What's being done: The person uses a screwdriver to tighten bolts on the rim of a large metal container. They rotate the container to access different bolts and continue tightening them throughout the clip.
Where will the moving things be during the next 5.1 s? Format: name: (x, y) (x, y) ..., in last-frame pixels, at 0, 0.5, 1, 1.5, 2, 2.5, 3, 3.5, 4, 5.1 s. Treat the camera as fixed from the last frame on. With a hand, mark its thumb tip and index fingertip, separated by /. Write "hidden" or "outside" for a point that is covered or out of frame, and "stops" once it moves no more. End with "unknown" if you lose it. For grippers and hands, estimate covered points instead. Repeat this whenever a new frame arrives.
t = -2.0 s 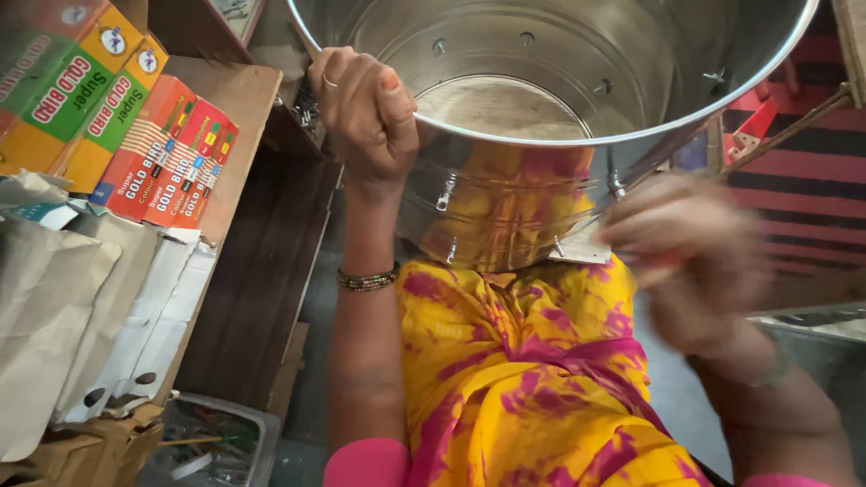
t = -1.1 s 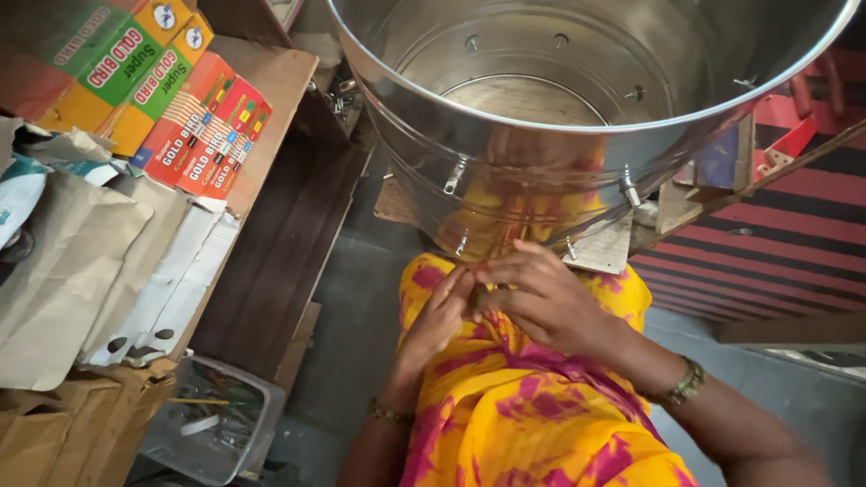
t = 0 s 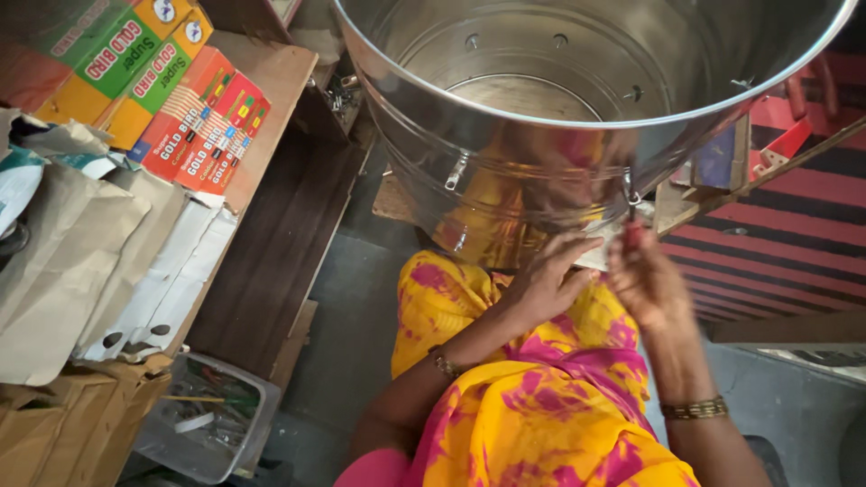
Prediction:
red-handled screwdriver: (632, 221) (707, 181) (597, 209) (633, 202) (624, 207) (625, 212) (610, 204) (663, 168) (636, 205) (649, 176)
left hand: (592, 270)/(595, 239) (571, 256)/(575, 240) (510, 226)/(537, 222) (567, 219)/(590, 248) (620, 215)/(617, 236) (625, 232)/(629, 215) (560, 240)/(554, 220) (637, 202)/(636, 165) (517, 253)/(514, 232) (603, 244)/(591, 217)
right hand: (651, 229)/(633, 225) (799, 164)/(815, 162) (561, 243)/(559, 235) (615, 235)/(571, 259) (652, 211)/(619, 234) (654, 212)/(637, 217) (576, 238)/(578, 234) (648, 175)/(709, 125) (651, 207)/(656, 195) (633, 196)/(632, 179)

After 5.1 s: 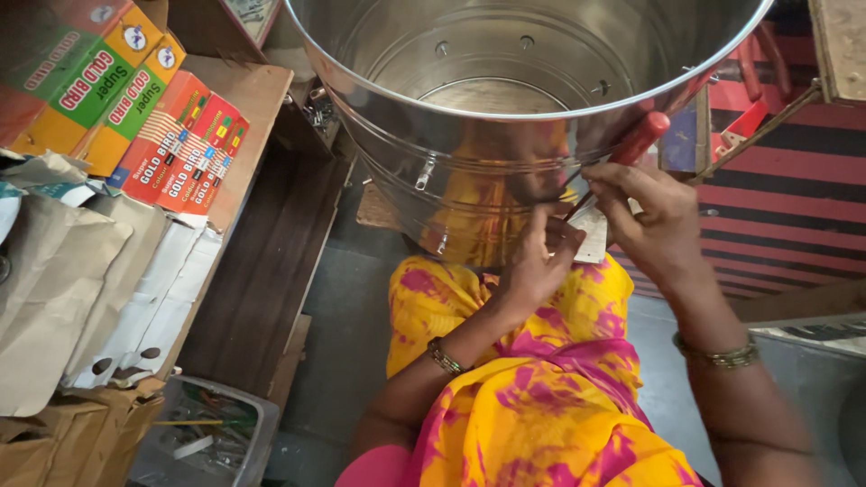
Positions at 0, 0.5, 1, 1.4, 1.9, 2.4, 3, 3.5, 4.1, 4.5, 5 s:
large shiny steel drum: (506, 103) (506, 103) (506, 103) (506, 103) (525, 91) (499, 75) (491, 72) (492, 85) stops
red-handled screwdriver: (612, 165) (593, 188) (623, 180) (637, 175) (658, 172) (662, 176) (646, 214) (646, 218) (709, 153) (659, 197) (647, 213)
left hand: (579, 236)/(566, 211) (565, 239)/(560, 203) (616, 59)/(616, 46) (506, 142)/(452, 119) (564, 177)/(476, 162) (628, 122)/(629, 110) (640, 175)/(632, 182) (642, 172)/(636, 180) (639, 170)/(637, 177) (645, 181)/(650, 175) (645, 175)/(657, 175)
right hand: (598, 186)/(596, 169) (612, 195)/(621, 172) (622, 192)/(635, 170) (637, 188)/(647, 170) (663, 175)/(664, 160) (669, 186)/(665, 167) (636, 223)/(630, 220) (586, 281)/(616, 245) (764, 98)/(798, 77) (678, 172)/(656, 176) (593, 261)/(639, 231)

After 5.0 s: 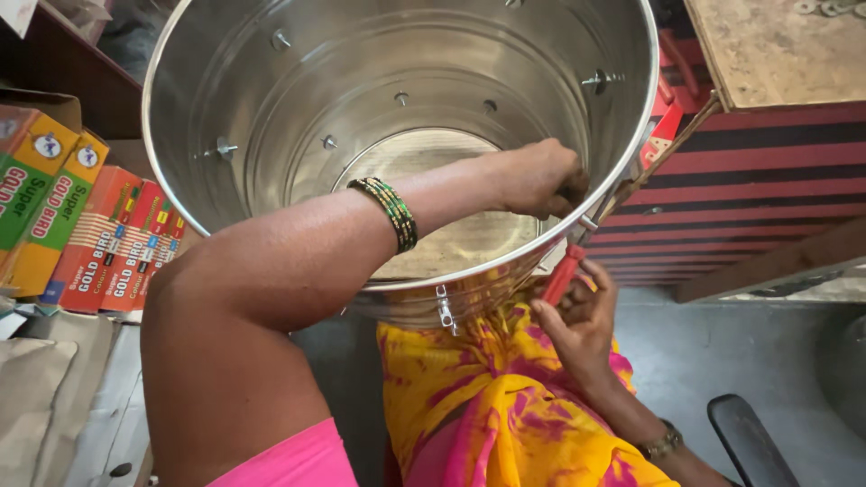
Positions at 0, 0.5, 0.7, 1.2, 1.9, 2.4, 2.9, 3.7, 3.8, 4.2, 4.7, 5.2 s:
large shiny steel drum: (401, 138) (404, 136) (403, 138) (402, 137) (402, 139) (400, 139) (405, 142) (403, 138) (403, 137) (399, 138) (399, 151) (409, 175)
red-handled screwdriver: (579, 246) (590, 254) (607, 214) (603, 218) (591, 233) (588, 235) (587, 239) (582, 241) (583, 241) (578, 242) (574, 225) (564, 253)
left hand: (566, 215)/(578, 210) (567, 224)/(578, 217) (566, 230)/(578, 220) (574, 236)/(576, 221) (567, 229)/(580, 221) (568, 234)/(574, 222) (563, 231)/(573, 218) (564, 226)/(575, 217) (564, 225)/(574, 217) (557, 219)/(570, 217) (535, 166)/(522, 133) (296, 284)/(271, 227)
right hand: (538, 305)/(576, 265) (565, 268)/(591, 243) (629, 180)/(654, 161) (645, 153)/(628, 141) (617, 207)/(605, 191) (599, 228)/(600, 196) (582, 241)/(585, 224) (566, 254)/(560, 260) (565, 255)/(557, 257) (565, 257)/(550, 259) (559, 246)/(558, 243) (548, 274)/(562, 264)

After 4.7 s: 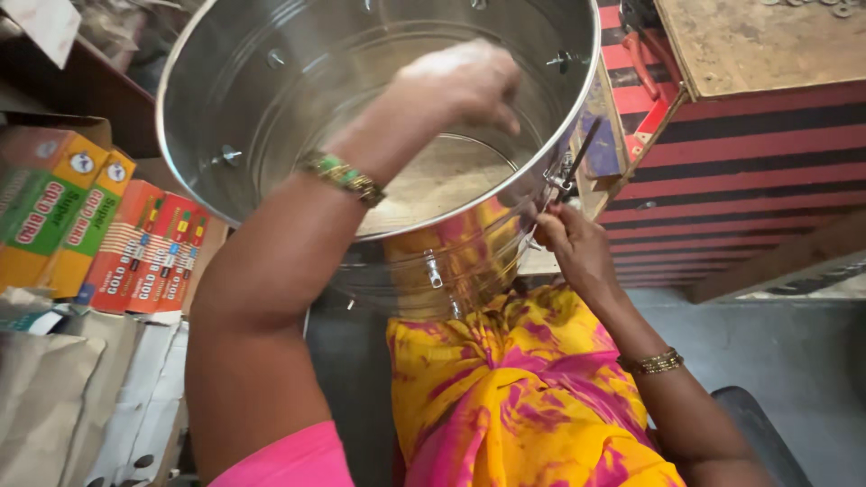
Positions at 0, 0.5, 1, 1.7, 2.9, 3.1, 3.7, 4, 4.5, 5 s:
large shiny steel drum: (390, 129) (391, 135) (392, 134) (373, 161) (385, 138) (387, 135) (387, 134) (379, 132) (383, 133) (388, 132)
red-handled screwdriver: (559, 200) (553, 232) (540, 265) (624, 179) (710, 166) (689, 156) (644, 81) (644, 116) (623, 94) (641, 124)
left hand: (514, 139)/(502, 111) (297, 237)/(275, 190) (321, 265)/(252, 241) (446, 165)/(413, 177) (513, 170)/(520, 169) (510, 175)/(522, 172) (510, 177)/(521, 170) (501, 191)/(513, 183) (499, 186)/(509, 184) (506, 195)/(508, 198)
right hand: (545, 220)/(545, 220) (538, 252)/(552, 243) (534, 273)/(534, 265) (609, 215)/(601, 193) (710, 99)/(699, 107) (697, 73)/(685, 88) (686, 26)/(666, 72) (677, 75)/(662, 91) (647, 34)/(644, 45) (682, 70)/(693, 61)

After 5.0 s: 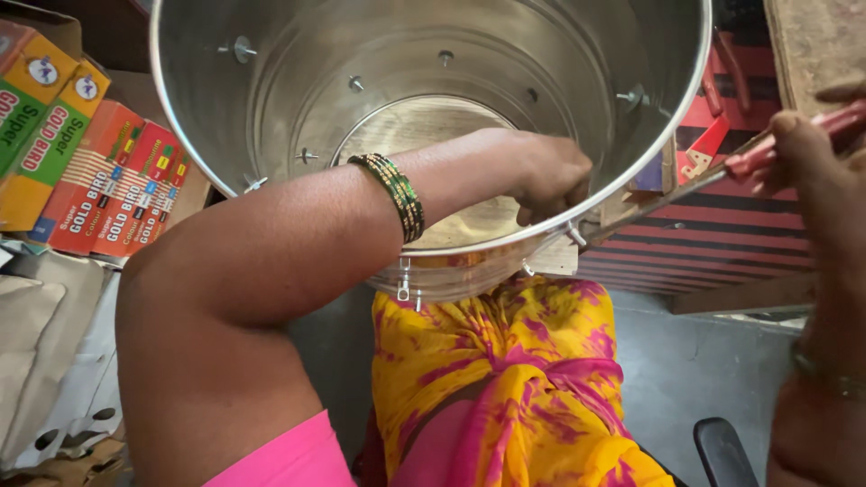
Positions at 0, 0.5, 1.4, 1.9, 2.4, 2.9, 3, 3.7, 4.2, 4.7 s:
large shiny steel drum: (430, 122) (436, 121) (429, 141) (440, 150) (437, 143) (434, 137) (433, 131) (429, 117) (425, 122) (428, 133)
red-handled screwdriver: (724, 170) (662, 218) (520, 310) (502, 349) (518, 357) (523, 342) (555, 326) (691, 205) (597, 263) (548, 296)
left hand: (554, 223)/(554, 225) (551, 235)/(539, 236) (548, 236)/(539, 228) (551, 237)/(550, 228) (541, 239)/(555, 226) (542, 238)/(552, 225) (546, 239)/(556, 228) (533, 249)/(540, 238) (535, 245)/(539, 238) (526, 255)/(539, 239)
right hand: (797, 121)/(810, 110) (676, 203)/(679, 194) (497, 339)/(500, 338) (477, 379)/(456, 383) (507, 373)/(549, 304) (514, 366)/(518, 336) (562, 336)/(566, 307) (763, 160)/(822, 136) (628, 243)/(611, 246) (540, 313)/(546, 296)

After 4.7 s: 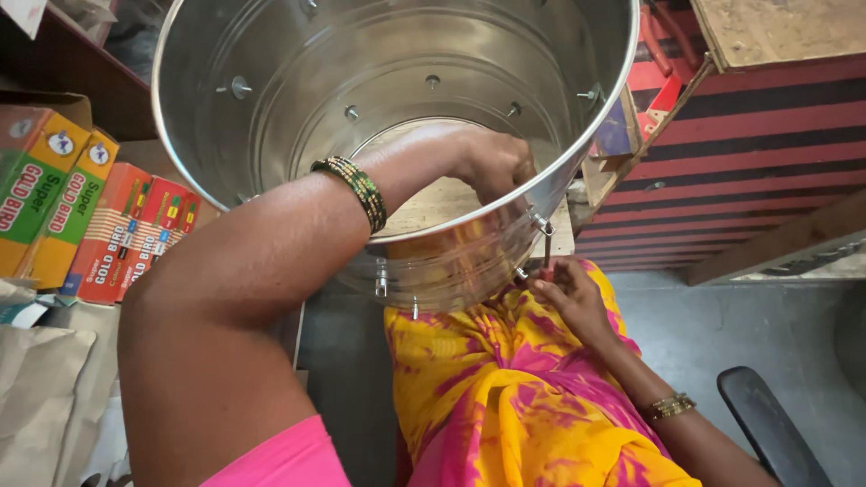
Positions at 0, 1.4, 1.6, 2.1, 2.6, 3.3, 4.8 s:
large shiny steel drum: (401, 127) (376, 111) (375, 114) (379, 115) (382, 115) (379, 116) (380, 100)
red-handled screwdriver: (547, 265) (549, 169) (547, 175) (551, 170) (560, 166) (555, 180) (565, 184)
left hand: (509, 219)/(520, 204) (509, 161)/(513, 139) (511, 156)/(518, 136) (522, 157)/(528, 143) (521, 159)/(528, 146) (516, 164)/(524, 146) (520, 171)/(523, 157)
right hand: (542, 283)/(544, 266) (542, 198)/(535, 196) (534, 209)/(526, 211) (508, 244)/(530, 210) (591, 93)/(597, 70) (566, 186)/(548, 194) (506, 247)/(526, 226)

